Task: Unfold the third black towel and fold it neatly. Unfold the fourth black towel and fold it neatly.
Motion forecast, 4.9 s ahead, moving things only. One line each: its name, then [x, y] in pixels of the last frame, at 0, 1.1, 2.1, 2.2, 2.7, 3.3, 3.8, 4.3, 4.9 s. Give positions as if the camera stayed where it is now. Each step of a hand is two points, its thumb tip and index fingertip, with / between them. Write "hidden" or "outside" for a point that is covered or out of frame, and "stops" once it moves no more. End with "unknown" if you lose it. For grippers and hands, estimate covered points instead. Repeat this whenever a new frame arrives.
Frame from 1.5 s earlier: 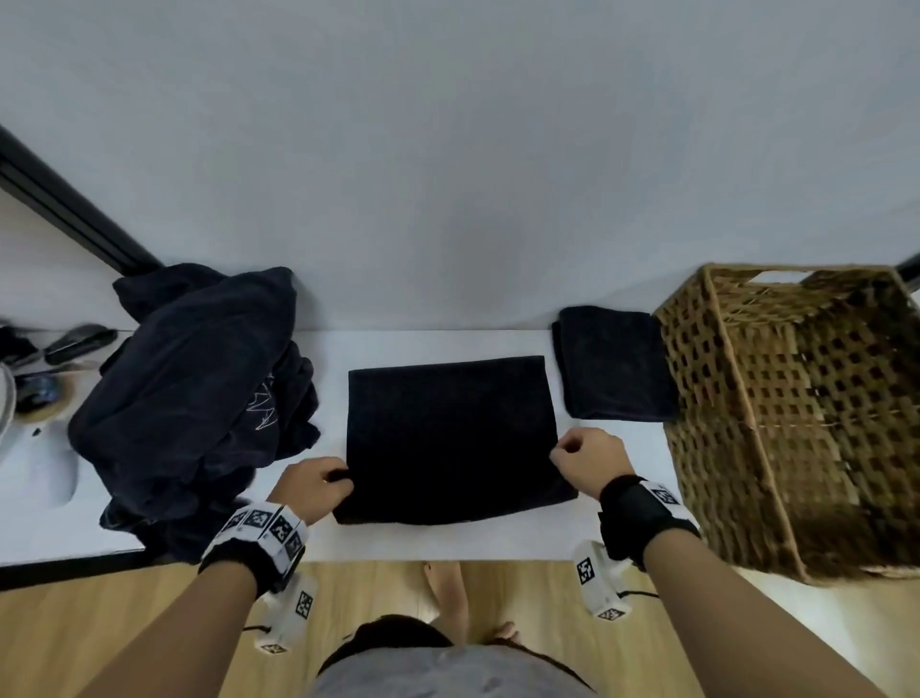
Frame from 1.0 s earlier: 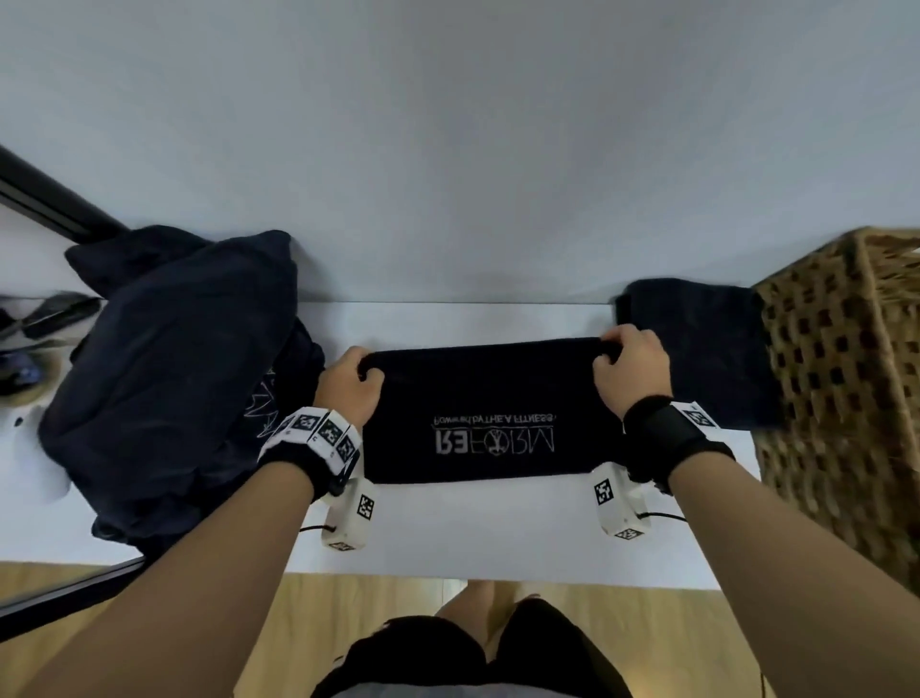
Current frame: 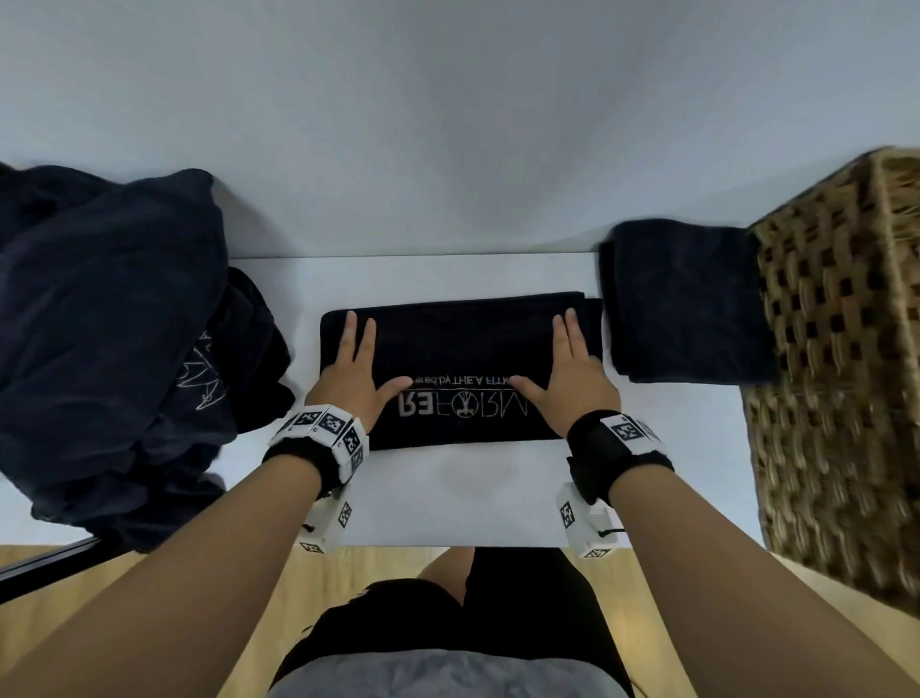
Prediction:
black towel with white logo: [461, 370] [427, 434] [461, 443] [467, 441] [481, 438] [621, 372] [724, 298] [736, 296] [721, 332]
left hand: [408, 375]/[369, 318] [356, 416]/[346, 407] [403, 433]/[377, 431] [415, 430]/[392, 428] [442, 432]/[422, 427] [548, 372]/[519, 353] [665, 283]/[621, 271] [662, 282]/[609, 269] [137, 342]/[92, 323]
right hand: [511, 373]/[561, 314] [502, 443]/[516, 398] [498, 422]/[513, 422] [506, 419]/[514, 423] [529, 426]/[552, 430] [653, 346]/[671, 340] [783, 294]/[804, 253] [730, 331]/[724, 290] [281, 350]/[264, 350]

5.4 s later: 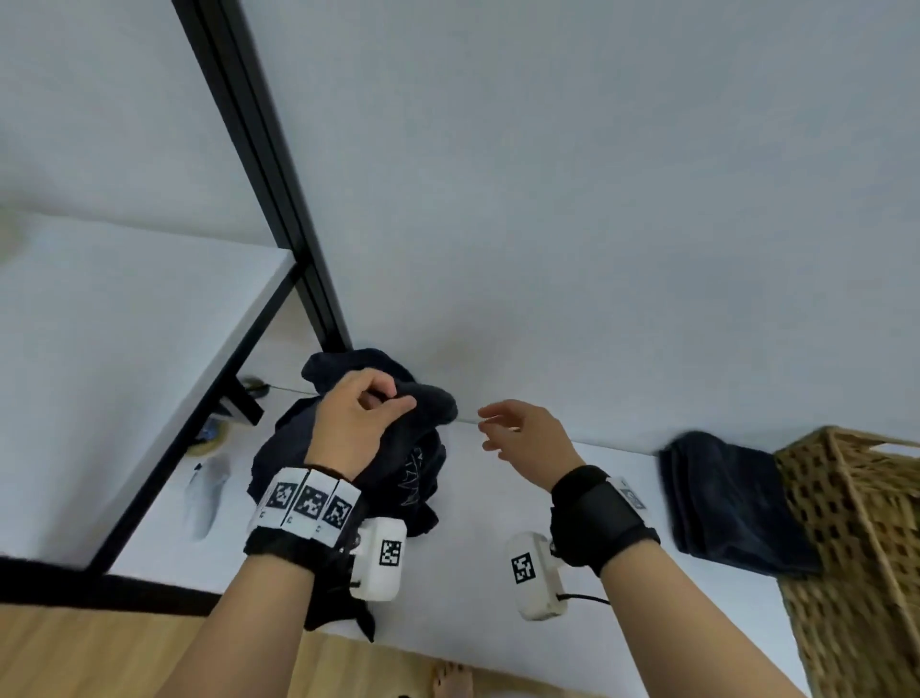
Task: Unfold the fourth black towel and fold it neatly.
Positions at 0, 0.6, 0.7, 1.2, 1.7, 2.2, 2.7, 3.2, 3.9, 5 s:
black towel with white logo: [367, 429] [744, 262] [772, 263] [755, 389] [785, 570] outside [742, 687] [703, 601] [545, 550] [551, 560]
left hand: [408, 400]/[394, 401] [776, 30]/[751, 43] outside/[781, 15] [637, 260]/[628, 261] [795, 445]/[821, 462] [808, 573]/[856, 609] [660, 487]/[671, 494] [667, 416]/[664, 414] [465, 548]/[467, 547] [503, 515]/[510, 530]
right hand: [486, 425]/[476, 415] [826, 255]/[777, 267] outside/[887, 216] outside [894, 389]/outside [782, 623]/[796, 618] outside outside/[757, 670] [579, 659]/[569, 614] [599, 523]/[618, 525]

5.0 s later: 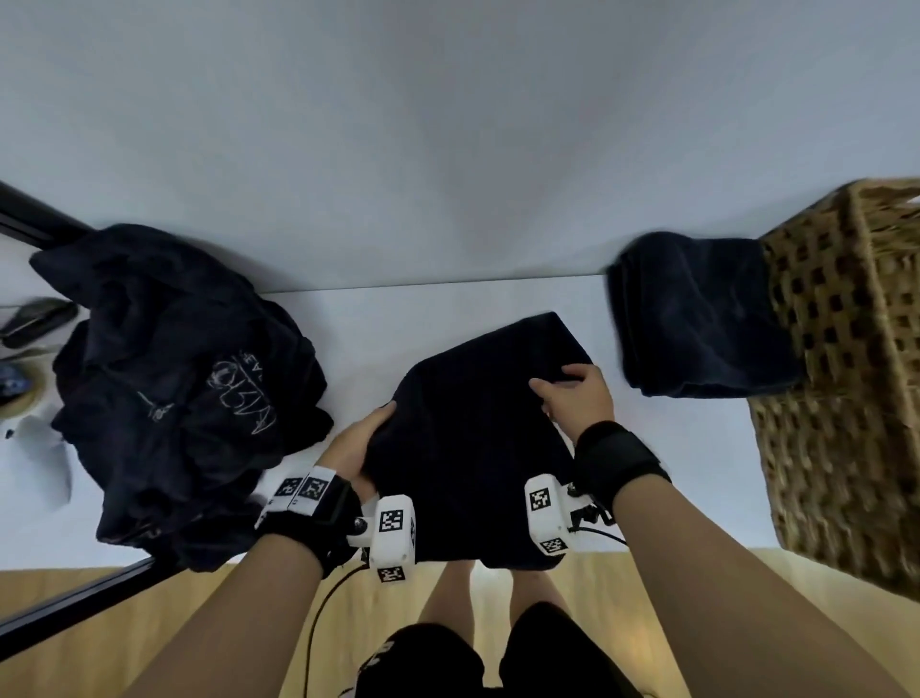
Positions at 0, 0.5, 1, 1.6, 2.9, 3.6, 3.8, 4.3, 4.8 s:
black towel with white logo: [474, 439] [474, 460] [475, 436] [468, 441] [466, 417] [459, 450] [465, 465] [464, 478] [462, 440]
left hand: [404, 406]/[420, 417] [374, 389]/[371, 363] [361, 411]/[349, 361] [414, 423]/[400, 363] [378, 486]/[367, 497] [352, 570]/[364, 557] [344, 567]/[357, 565] [324, 532]/[329, 528] [323, 405]/[321, 385]
right hand: [530, 382]/[557, 375] [578, 361]/[561, 344] [587, 381]/[576, 342] [549, 401]/[549, 366] [578, 508]/[601, 504] [563, 553]/[566, 549] [588, 547]/[614, 589] [620, 517]/[616, 504] [595, 387]/[582, 379]

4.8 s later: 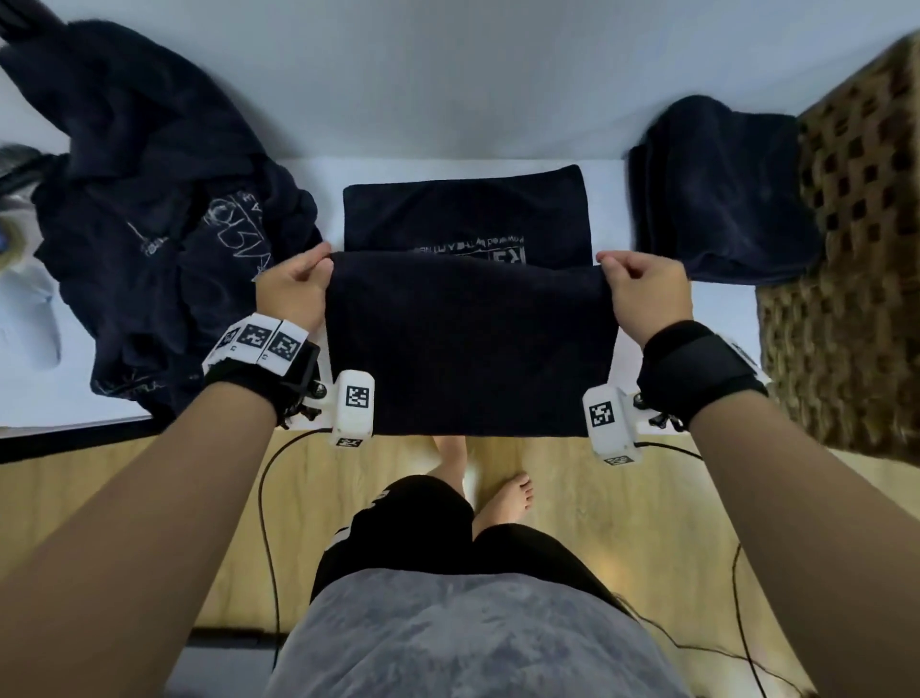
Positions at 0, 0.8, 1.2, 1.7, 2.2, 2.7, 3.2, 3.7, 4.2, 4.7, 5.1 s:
black towel with white logo: [469, 309] [468, 310] [469, 323] [469, 353] [472, 316] [471, 274] [472, 256] [471, 270] [476, 270] [481, 254] [500, 160]
left hand: [327, 262]/[325, 245] [331, 401]/[324, 411] [371, 444]/[365, 442] [336, 430]/[326, 435] [330, 417]/[341, 368] [345, 257]/[339, 281] [323, 184]/[323, 191] [374, 202]/[346, 209] [361, 193]/[352, 191] [365, 186]/[361, 183] [294, 85]/[286, 90]
right hand: [609, 259]/[596, 254] [584, 405]/[595, 436] [556, 467]/[557, 443] [606, 430]/[599, 423] [619, 413]/[605, 367] [615, 256]/[612, 274] [610, 165]/[612, 156] [574, 184]/[580, 186] [560, 185]/[565, 182] [597, 189]/[612, 196] [739, 81]/[740, 93]

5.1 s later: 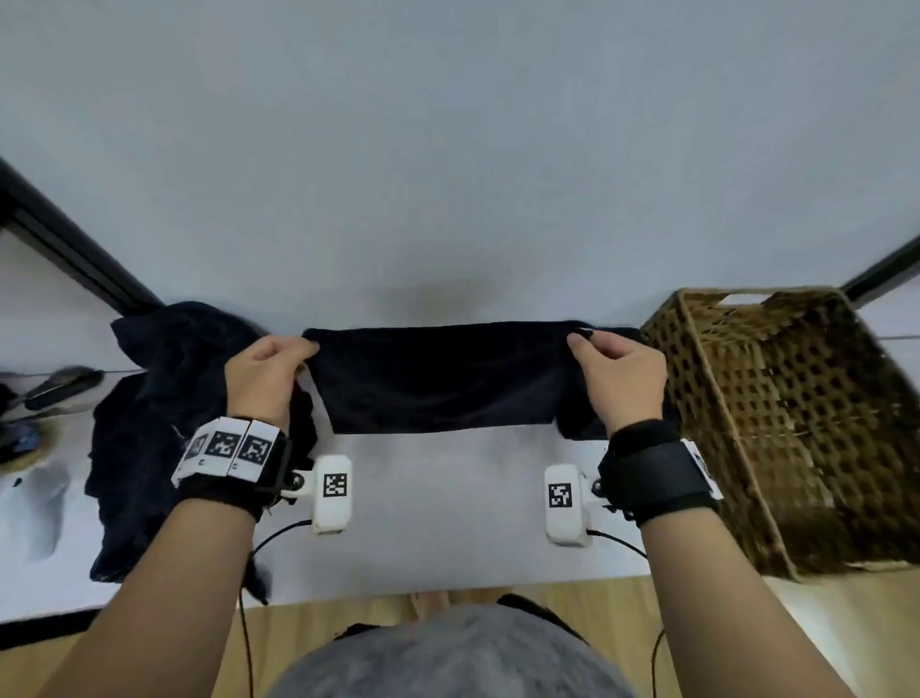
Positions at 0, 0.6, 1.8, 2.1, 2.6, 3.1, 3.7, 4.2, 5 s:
black towel with white logo: [443, 376] [469, 253] [449, 373] [457, 442] [453, 468] [451, 462] [455, 464] [456, 462] [447, 461]
left hand: [316, 345]/[312, 350] [114, 64]/[81, 68] [298, 403]/[306, 390] [324, 496]/[331, 488] [334, 528]/[343, 520] [350, 434]/[347, 425] [381, 412]/[371, 424] [363, 401]/[351, 398] [382, 435]/[378, 407]
right hand: [569, 335]/[572, 339] [830, 56]/[839, 58] [593, 370]/[591, 357] [579, 468]/[574, 459] [573, 490]/[566, 474] [495, 508]/[491, 466] [494, 515]/[495, 468] [493, 517]/[493, 466] [498, 511]/[492, 466]

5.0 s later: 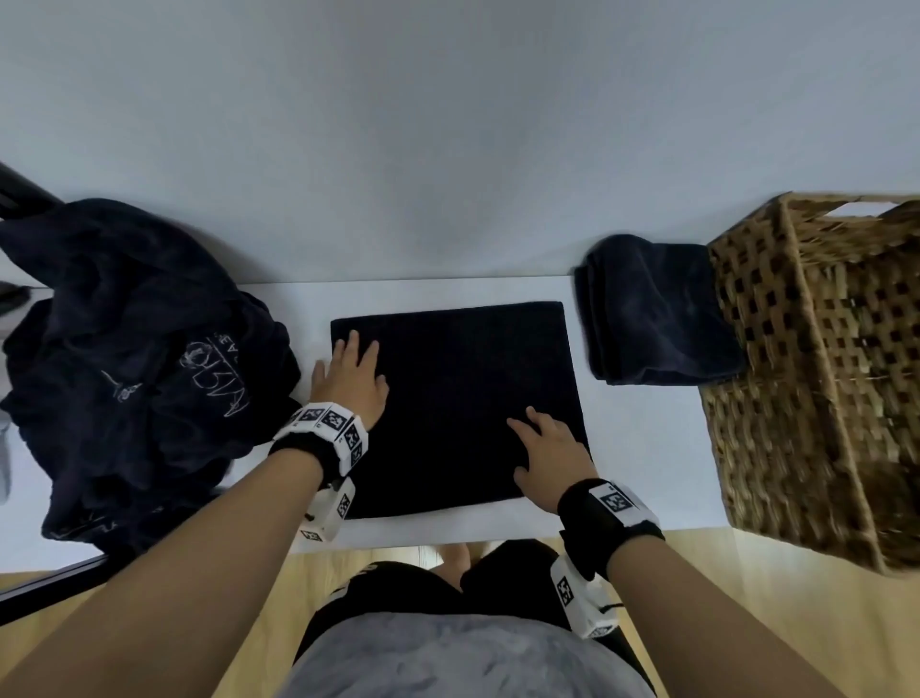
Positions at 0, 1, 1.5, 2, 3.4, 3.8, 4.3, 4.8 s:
black towel with white logo: [457, 406] [464, 401] [464, 388] [453, 430] [450, 456] [464, 458] [463, 455] [629, 327]
left hand: [379, 373]/[373, 339] [365, 383]/[354, 365] [357, 350]/[350, 340] [349, 428]/[331, 437] [454, 437]/[438, 413] [432, 452]/[432, 446] [444, 447]/[417, 443] [600, 305]/[575, 302]
right hand: [516, 465]/[510, 413] [556, 380]/[560, 361] [567, 363]/[588, 341] [552, 429]/[553, 380] [467, 405]/[453, 429] [494, 435]/[490, 430] [475, 447]/[491, 445] [671, 301]/[689, 284]

